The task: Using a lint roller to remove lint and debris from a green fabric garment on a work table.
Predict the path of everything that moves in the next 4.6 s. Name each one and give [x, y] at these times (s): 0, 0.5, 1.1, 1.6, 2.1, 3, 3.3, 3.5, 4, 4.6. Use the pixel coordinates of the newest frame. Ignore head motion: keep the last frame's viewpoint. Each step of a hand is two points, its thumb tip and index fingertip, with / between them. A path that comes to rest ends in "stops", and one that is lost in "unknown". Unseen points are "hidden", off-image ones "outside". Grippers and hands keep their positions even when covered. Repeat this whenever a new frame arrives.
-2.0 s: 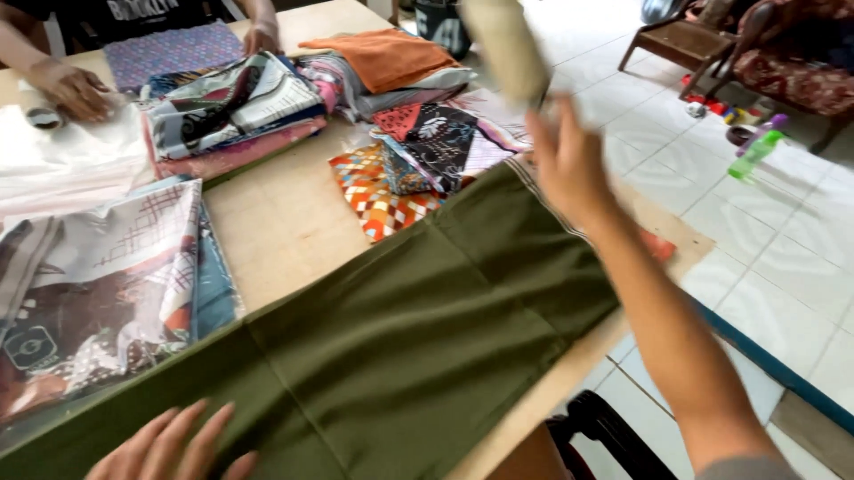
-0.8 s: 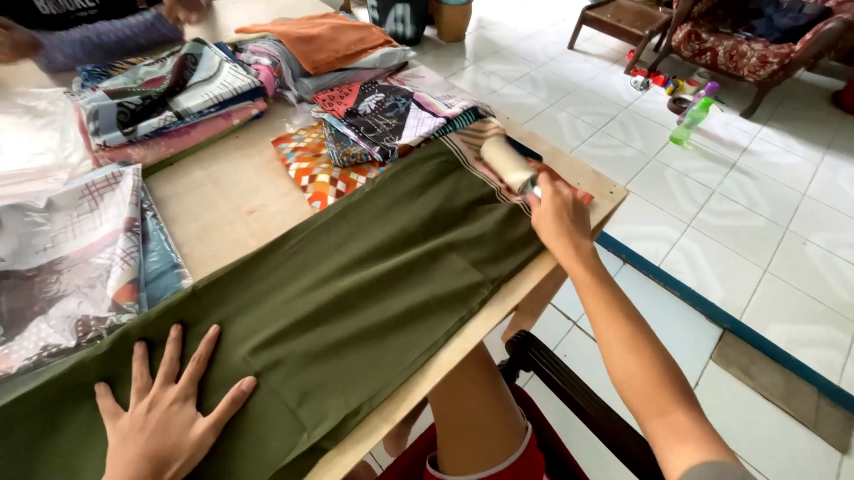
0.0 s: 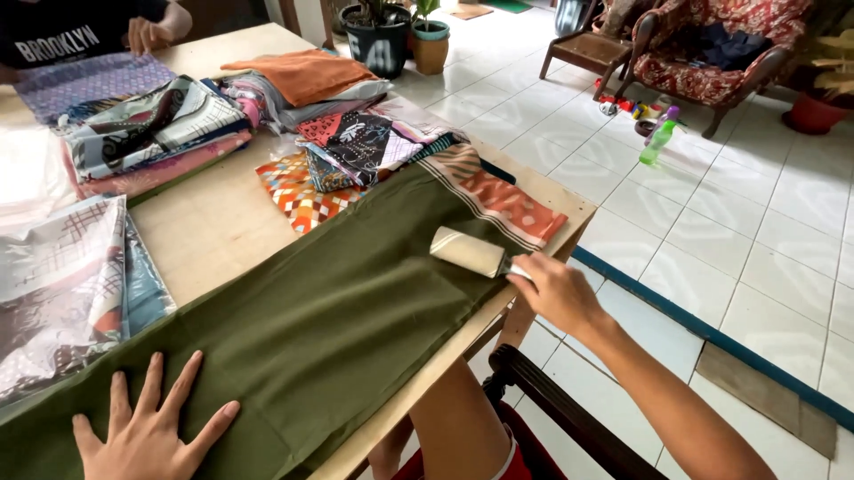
lint roller with white handle: [482, 257] [496, 260] [454, 315] [539, 233] [515, 241] [482, 230] [405, 223] [462, 168] [480, 174] [464, 167]
left hand: [235, 408]/[196, 349] [235, 406]/[197, 350] [238, 407]/[201, 352] [260, 428]/[230, 352] outside/[321, 409] [230, 394]/[200, 331] [221, 400]/[181, 348] stops
right hand: [512, 281]/[513, 266] [529, 284]/[528, 274] [500, 349]/[488, 327] [569, 270]/[578, 262] [538, 273]/[550, 274] [516, 268]/[514, 254] [435, 246]/[447, 248] [477, 192]/[494, 192] [494, 195]/[508, 200] [488, 194]/[495, 192]

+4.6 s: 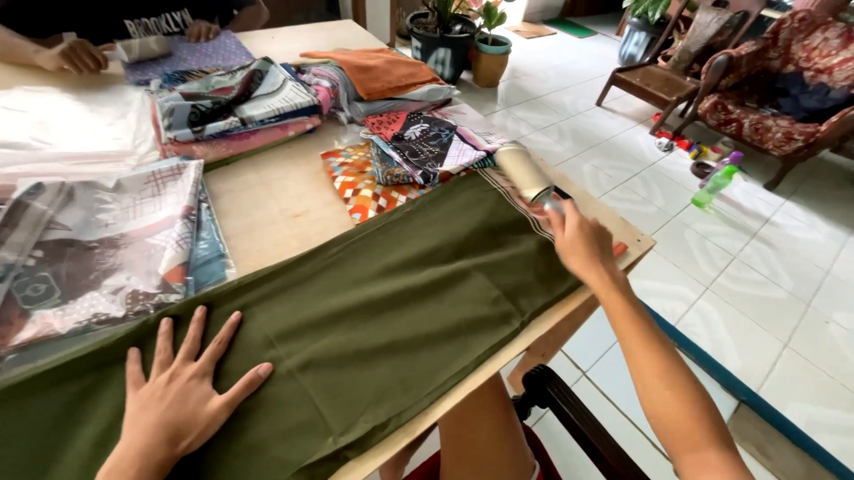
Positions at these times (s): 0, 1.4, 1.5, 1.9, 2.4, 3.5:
lint roller with white handle: [531, 181] [594, 269] [522, 312] [609, 272] [421, 371] [523, 243]
left hand: [266, 372]/[236, 311] [304, 402]/[291, 331] [370, 452]/[356, 372] outside/[391, 416] [374, 424]/[369, 452] [280, 344]/[244, 319]
right hand: [553, 211]/[558, 210] [633, 309]/[642, 315] [562, 358]/[566, 365] [635, 301]/[649, 321] [472, 410]/[448, 416] [530, 274]/[551, 266]

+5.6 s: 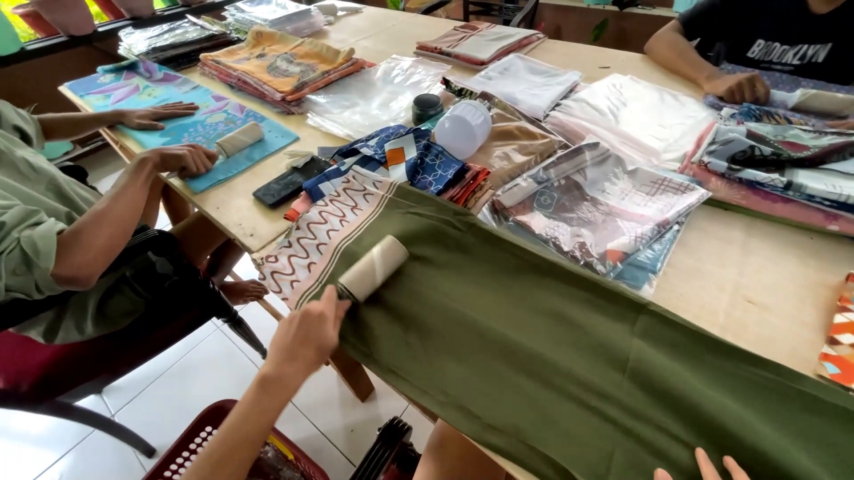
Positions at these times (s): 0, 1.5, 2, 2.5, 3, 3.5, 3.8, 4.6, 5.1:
lint roller with white handle: [363, 277] [340, 317] [253, 267] [292, 211] [327, 186] [323, 197] [423, 247] [427, 253] [674, 351]
left hand: [351, 305]/[337, 304] [313, 364]/[319, 359] [245, 290]/[234, 310] [288, 235]/[274, 241] [322, 204]/[309, 213] [321, 211]/[308, 230] [410, 273]/[411, 292] [401, 223]/[392, 208] [398, 225]/[388, 208]

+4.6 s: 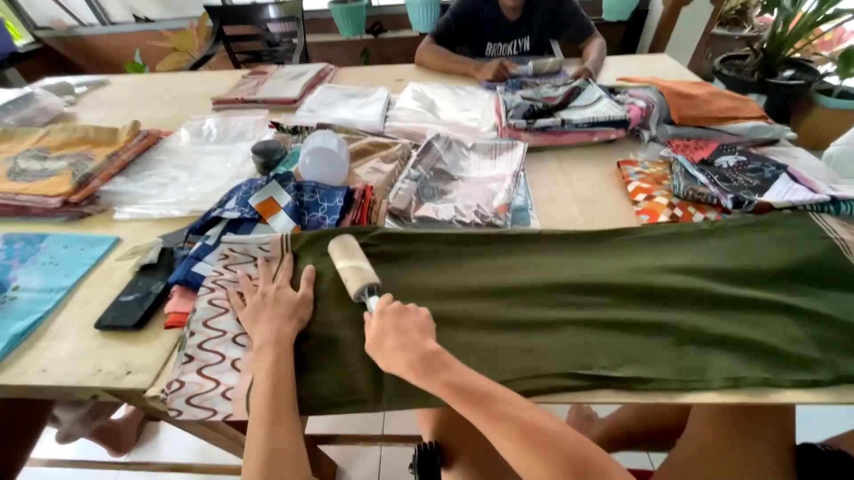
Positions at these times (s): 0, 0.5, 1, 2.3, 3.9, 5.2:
lint roller with white handle: [360, 277] [577, 249] [432, 289] [578, 290] outside [466, 373]
left hand: [314, 265]/[290, 258] [310, 269]/[285, 260] [305, 270]/[284, 260] [302, 272]/[282, 262] [299, 276]/[275, 266] [298, 275]/[275, 266]
right hand: [365, 319]/[390, 313] [574, 280]/[590, 291] [449, 338]/[468, 332] [585, 334]/[613, 341] [834, 386]/[788, 398] [509, 419]/[539, 421]

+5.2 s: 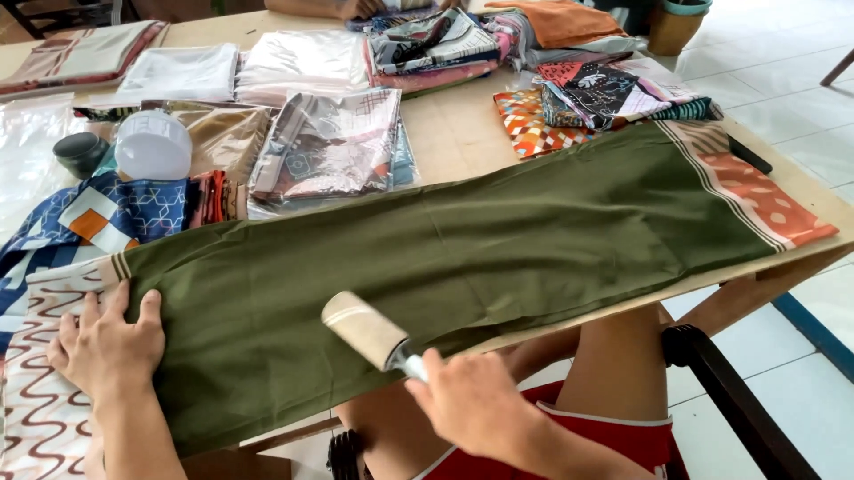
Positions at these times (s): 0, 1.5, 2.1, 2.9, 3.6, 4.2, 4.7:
lint roller with white handle: [380, 341] [440, 226] [448, 217] [447, 217] [463, 232] [487, 221] [535, 211]
black smartphone: [750, 155] [730, 123] [725, 122] [731, 123] [742, 145] [746, 133] [746, 133]
left hand: [152, 289]/[123, 283] [363, 257]/[378, 223] [471, 218]/[472, 186] [475, 213]/[472, 187] [480, 219]/[471, 195] [500, 241]/[510, 195] [251, 255]/[222, 229]
right hand: [417, 382]/[446, 374] [706, 134]/[736, 141] [702, 138]/[737, 151] [696, 144]/[747, 140] [725, 149]/[738, 145] [553, 234]/[551, 216] [565, 239]/[589, 236]

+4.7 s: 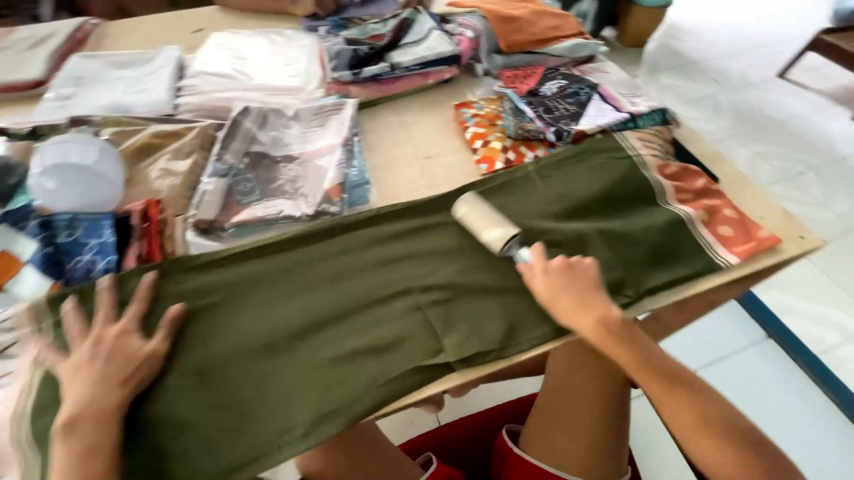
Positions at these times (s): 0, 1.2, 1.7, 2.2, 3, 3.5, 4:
lint roller with white handle: [496, 232] [634, 223] [662, 246] [659, 271] [539, 324] [615, 297] [739, 260]
right hand: [523, 267]/[546, 263] [656, 259]/[677, 264] [683, 291]/[714, 297] [689, 319]/[716, 314] [578, 374]/[598, 350] [643, 358]/[666, 347] [745, 305]/[776, 323]

